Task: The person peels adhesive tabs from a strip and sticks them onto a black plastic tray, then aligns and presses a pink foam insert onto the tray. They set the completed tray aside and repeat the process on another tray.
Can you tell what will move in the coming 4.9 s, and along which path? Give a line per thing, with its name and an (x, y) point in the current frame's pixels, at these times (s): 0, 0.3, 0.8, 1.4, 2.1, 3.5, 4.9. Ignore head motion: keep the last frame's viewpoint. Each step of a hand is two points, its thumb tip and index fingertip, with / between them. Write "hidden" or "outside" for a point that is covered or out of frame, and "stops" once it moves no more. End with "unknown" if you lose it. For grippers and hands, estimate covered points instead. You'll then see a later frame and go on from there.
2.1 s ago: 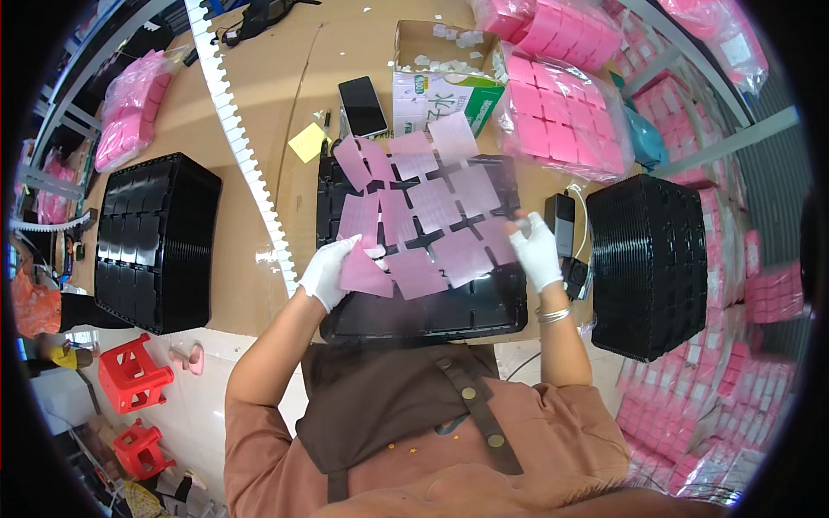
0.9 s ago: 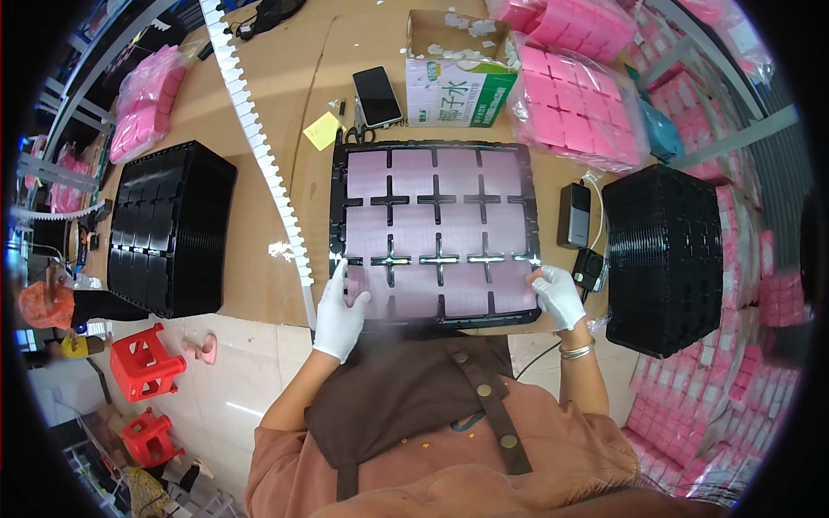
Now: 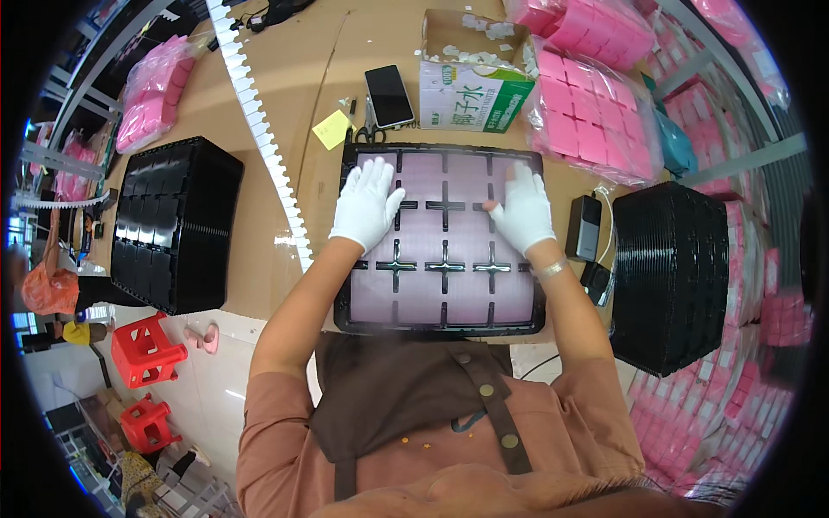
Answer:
pink foam insert: (444, 236) (444, 236) (444, 236) (444, 231) (60, 293) hidden hidden
black plastic tray: (444, 238) (444, 238) (444, 238) (443, 234) (65, 295) (153, 228) (153, 228)
white strip of adhesive tabs: (264, 136) (264, 136) (264, 136) (264, 136) (264, 136) (221, 201) (240, 194)
left hand: (399, 191)/(381, 163) (397, 189)/(381, 165) (355, 333)/(367, 311) (362, 287)/(338, 267) (124, 442)/(117, 433) (298, 251)/(304, 257) (308, 250)/(318, 246)
right hand: (487, 202)/(518, 169) (492, 222)/(518, 183) (519, 337)/(515, 313) (519, 301)/(546, 285) (446, 261)/(452, 227) (316, 267)/(323, 256) (328, 264)/(331, 260)

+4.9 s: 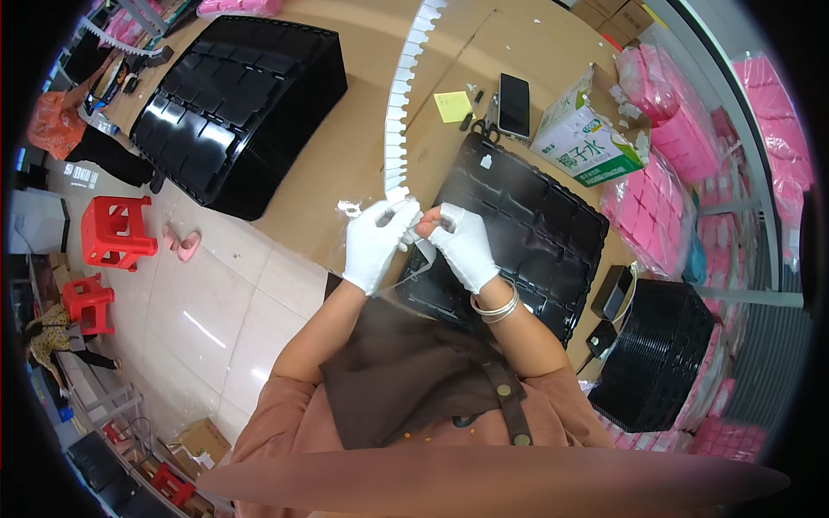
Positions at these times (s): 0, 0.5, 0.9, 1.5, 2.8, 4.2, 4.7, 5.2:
white strip of adhesive tabs: (396, 117) (355, 140) (381, 144) (424, 104) (406, 112) (430, 93) (422, 106) (414, 109)
left hand: (407, 206)/(412, 207) (374, 199)/(382, 196) (401, 222)/(409, 222) (416, 195)/(426, 193) (401, 194)/(410, 186) (398, 197)/(403, 201) (393, 195)/(399, 195) (378, 227)/(388, 220)
right hand: (418, 228)/(420, 226) (440, 280)/(442, 278) (421, 249)/(424, 241) (584, 229)/(585, 229) (550, 332)/(552, 330) (589, 227)/(589, 225) (526, 180)/(522, 176) (492, 160)/(490, 158)

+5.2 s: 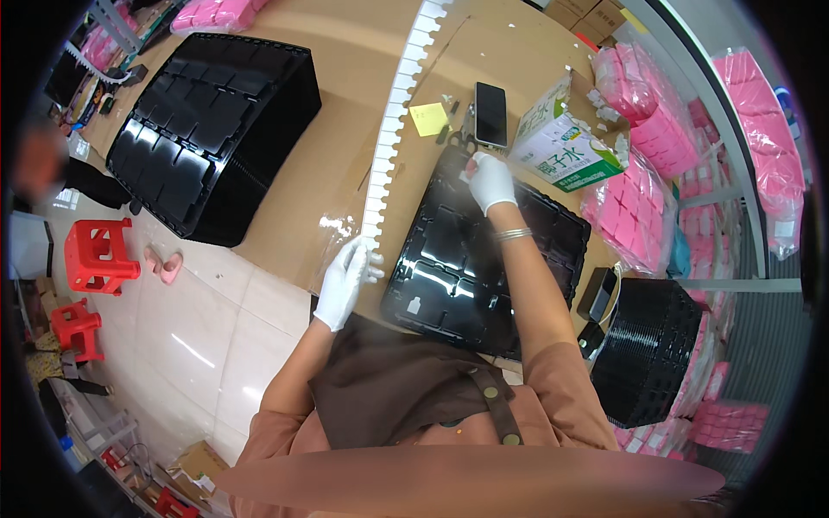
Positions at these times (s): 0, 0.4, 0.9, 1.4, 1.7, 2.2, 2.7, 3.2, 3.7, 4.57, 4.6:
pink foam insert: hidden hidden hidden hidden hidden hidden (589, 210) (504, 229) (521, 242) (501, 262) (501, 260)
white strip of adhesive tabs: (391, 129) (407, 110) stops
left hand: (361, 247)/(369, 239) (353, 277)/(344, 258) (403, 272)/(400, 256) (398, 272)/(395, 257) (402, 280)/(399, 262) (396, 272)/(399, 261) (480, 265)/(489, 266) (437, 248)/(444, 252) (439, 250)/(445, 249) (423, 295)/(417, 263) (420, 298)/(411, 265)
right hand: (472, 171)/(470, 169) (480, 187)/(477, 188) (430, 299)/(425, 294) (515, 219)/(515, 221) (614, 123)/(617, 119) (607, 208)/(609, 209) (546, 253)/(545, 256) (571, 266)/(571, 259) (577, 290)/(574, 295) (537, 332)/(533, 341) (537, 331)/(533, 341)

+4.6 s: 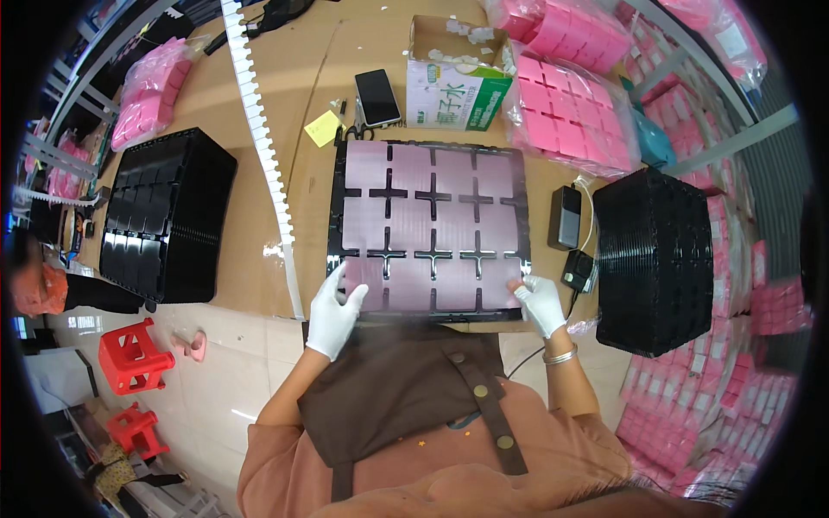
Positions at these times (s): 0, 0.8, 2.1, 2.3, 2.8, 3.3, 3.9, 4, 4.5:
pink foam insert: (434, 225) (432, 226) (432, 226) (432, 226) (429, 223) (71, 246) hidden hidden hidden
black plastic tray: (431, 228) (431, 228) (431, 228) (431, 228) (429, 224) (79, 244) (136, 219) (137, 213) (145, 218)
white strip of adhesive tabs: (260, 140) (260, 140) (260, 140) (260, 140) (260, 140) (260, 140) (260, 140) (260, 140) (259, 78)
left hand: (363, 290)/(347, 263) (379, 260)/(361, 225) (359, 318)/(366, 290) (353, 315)/(361, 298) (332, 261)/(322, 253) (97, 419)/(92, 402) (173, 246)/(167, 244) (174, 247)/(168, 242) (289, 202)/(301, 206)
right hand: (509, 282)/(512, 293) (503, 247)/(527, 217) (501, 316)/(500, 295) (506, 312)/(507, 299) (528, 263)/(530, 266) (482, 235)/(473, 215) (403, 276)/(402, 274) (411, 265)/(410, 264) outside

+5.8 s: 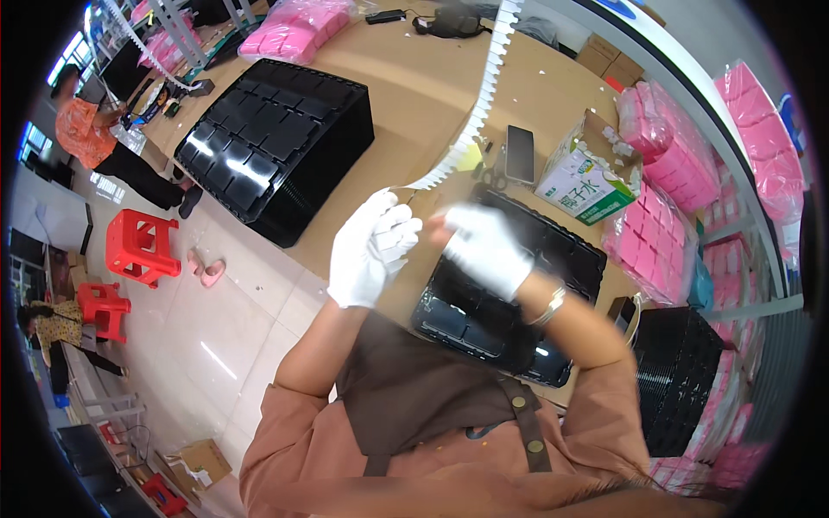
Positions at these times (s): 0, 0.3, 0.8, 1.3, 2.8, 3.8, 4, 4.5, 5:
white strip of adhesive tabs: (479, 114) (431, 126) (445, 128) (424, 144) (454, 173) (473, 198) (453, 198) (446, 197) (450, 175)
left hand: (377, 203)/(390, 202) (391, 196)/(404, 193) (393, 216)/(408, 217) (405, 229)/(415, 226) (440, 243)/(448, 243) (465, 263)/(471, 263) (434, 258)/(439, 259) (427, 271)/(431, 271) (430, 274)/(434, 278)
right hand: (449, 223)/(447, 211) (420, 254)/(420, 251) (491, 214)/(489, 211) (436, 254)/(440, 245) (523, 278)/(527, 277) (495, 300)/(499, 300) (554, 329)/(558, 326) (552, 360)/(555, 359) (591, 264)/(592, 264)

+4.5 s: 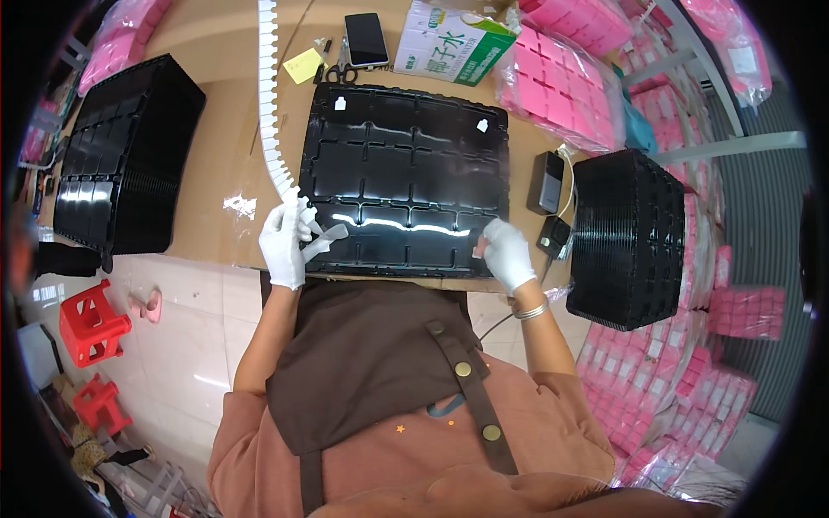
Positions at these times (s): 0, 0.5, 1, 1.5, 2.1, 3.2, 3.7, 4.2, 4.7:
white strip of adhesive tabs: (268, 117) (271, 95) (265, 92) (274, 88) (281, 95) (283, 101) (278, 102) (281, 96) (278, 105)
small white adhesive tab: (482, 126) (487, 126) (481, 126) (390, 105) (486, 125) stops
left hand: (294, 204)/(302, 202) (300, 206)/(310, 208) (304, 212)/(313, 215) (311, 210)/(320, 212) (323, 219)/(326, 220) stops
right hand: (485, 249)/(487, 247) (494, 130)/(495, 130) (490, 127)/(492, 127) (415, 100)/(412, 102) (498, 126)/(498, 127) stops

